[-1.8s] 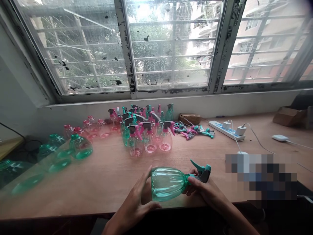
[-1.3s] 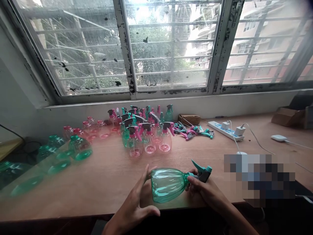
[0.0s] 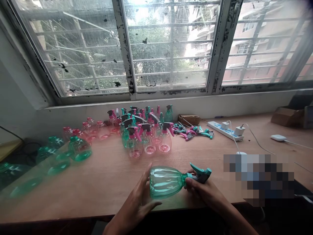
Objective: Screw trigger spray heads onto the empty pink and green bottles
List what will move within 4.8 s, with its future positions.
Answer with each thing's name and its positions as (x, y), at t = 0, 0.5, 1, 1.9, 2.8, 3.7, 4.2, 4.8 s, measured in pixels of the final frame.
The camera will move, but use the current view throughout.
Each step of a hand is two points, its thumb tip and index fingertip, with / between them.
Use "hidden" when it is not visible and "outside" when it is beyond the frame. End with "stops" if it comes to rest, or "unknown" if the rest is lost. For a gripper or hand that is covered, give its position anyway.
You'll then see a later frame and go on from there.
left hand: (158, 199)/(149, 165) (159, 203)/(147, 164) (159, 207)/(148, 165) (159, 202)/(149, 166) (158, 202)/(148, 165) (159, 202)/(150, 165) (156, 195)/(151, 167) (159, 201)/(148, 164)

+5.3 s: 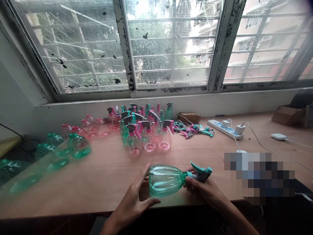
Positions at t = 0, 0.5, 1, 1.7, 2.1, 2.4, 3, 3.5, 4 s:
left hand: (158, 200)/(149, 163) (158, 199)/(151, 163) (158, 198)/(150, 162) (161, 207)/(148, 163) (160, 205)/(147, 163) (158, 200)/(149, 164) (160, 208)/(148, 163) (158, 205)/(149, 164) (159, 204)/(150, 165)

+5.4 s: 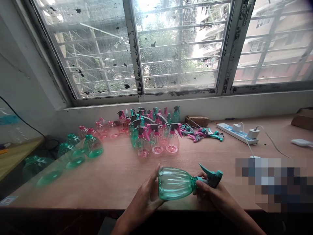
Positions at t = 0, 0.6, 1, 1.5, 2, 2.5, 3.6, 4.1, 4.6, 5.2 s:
left hand: (165, 199)/(159, 164) (166, 202)/(157, 164) (163, 197)/(157, 164) (168, 205)/(159, 165) (168, 203)/(157, 164) (167, 200)/(158, 164) (166, 197)/(158, 164) (168, 199)/(158, 163) (164, 194)/(159, 165) (163, 190)/(161, 165)

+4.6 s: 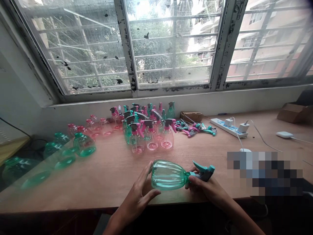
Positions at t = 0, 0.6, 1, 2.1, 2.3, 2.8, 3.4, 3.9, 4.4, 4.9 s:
left hand: (159, 190)/(153, 162) (157, 186)/(155, 162) (156, 186)/(156, 171) (159, 194)/(153, 164) (160, 195)/(155, 164) (162, 201)/(155, 165) (160, 197)/(154, 165) (162, 205)/(152, 164) (163, 206)/(152, 162) (163, 205)/(155, 164)

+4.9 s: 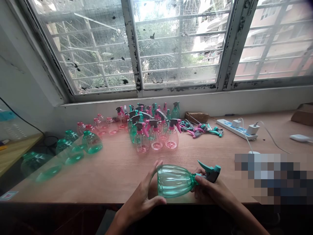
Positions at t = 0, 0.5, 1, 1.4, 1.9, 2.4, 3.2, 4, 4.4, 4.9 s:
green spray bottle with teal trigger head: (181, 180) (182, 179) (181, 178) (181, 178) (180, 177) (180, 174) (182, 173) stops
left hand: (167, 204)/(160, 163) (166, 196)/(159, 162) (165, 194)/(159, 161) (165, 194)/(157, 162) (163, 191)/(158, 161) (161, 186)/(160, 166) (165, 190)/(162, 170) (161, 183)/(167, 171) stops

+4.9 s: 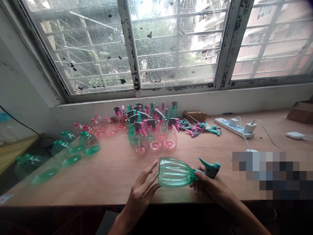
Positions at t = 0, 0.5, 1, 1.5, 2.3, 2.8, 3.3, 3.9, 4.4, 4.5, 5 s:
green spray bottle with teal trigger head: (181, 173) (179, 176) (181, 176) (180, 176) (181, 177) (177, 186) (177, 188) (150, 166) (184, 152) (188, 152) (186, 139)
left hand: (157, 183)/(163, 171) (156, 183)/(159, 175) (156, 184)/(161, 175) (159, 187)/(160, 172) (156, 189)/(160, 173) (162, 194)/(155, 164) (166, 212)/(161, 182) (153, 180)/(147, 159) (190, 168)/(181, 147) (192, 169)/(186, 147) (146, 152)/(147, 155)
right hand: (195, 171)/(194, 180) (192, 177)/(192, 182) (195, 172)/(194, 183) (195, 174)/(195, 187) (197, 173)/(196, 184) (190, 194)/(193, 192) (194, 182)/(194, 193) (184, 200)/(179, 176) (187, 177)/(189, 160) (191, 169)/(196, 153) (190, 145)/(192, 135)

